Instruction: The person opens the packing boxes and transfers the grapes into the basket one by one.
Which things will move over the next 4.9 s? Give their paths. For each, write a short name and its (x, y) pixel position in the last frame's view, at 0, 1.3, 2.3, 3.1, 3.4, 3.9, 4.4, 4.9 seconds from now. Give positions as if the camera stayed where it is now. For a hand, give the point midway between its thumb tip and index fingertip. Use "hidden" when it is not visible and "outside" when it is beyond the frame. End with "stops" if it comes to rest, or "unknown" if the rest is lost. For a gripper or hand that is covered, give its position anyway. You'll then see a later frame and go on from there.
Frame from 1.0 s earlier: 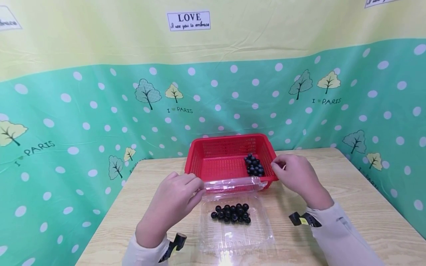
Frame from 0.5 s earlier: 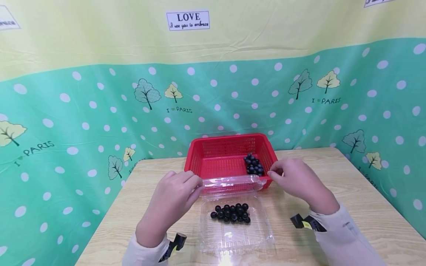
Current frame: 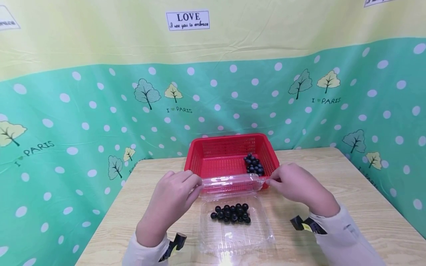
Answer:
right hand: (267, 187) (259, 208) (251, 217) (248, 219) (246, 218) stops

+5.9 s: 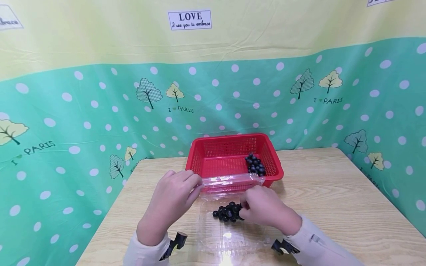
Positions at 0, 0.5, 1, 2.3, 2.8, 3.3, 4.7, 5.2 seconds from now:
bunch of black grapes: (229, 212) (231, 213) (234, 213) (239, 206) (243, 205) (249, 202) (270, 189) (277, 184)
right hand: (248, 213) (248, 212) (249, 211) (250, 207) (253, 205) (259, 201) (283, 187) (291, 182)

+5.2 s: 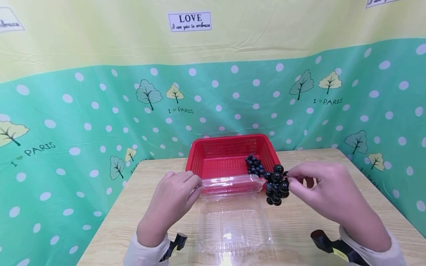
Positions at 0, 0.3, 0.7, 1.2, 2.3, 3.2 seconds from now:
bunch of black grapes: (277, 185) (280, 180) (279, 173) (279, 166) (262, 162) (262, 166)
left hand: (198, 189) (198, 188) (198, 188) (198, 188) (192, 180) (192, 179)
right hand: (291, 182) (293, 177) (292, 170) (291, 163) (270, 159) (269, 168)

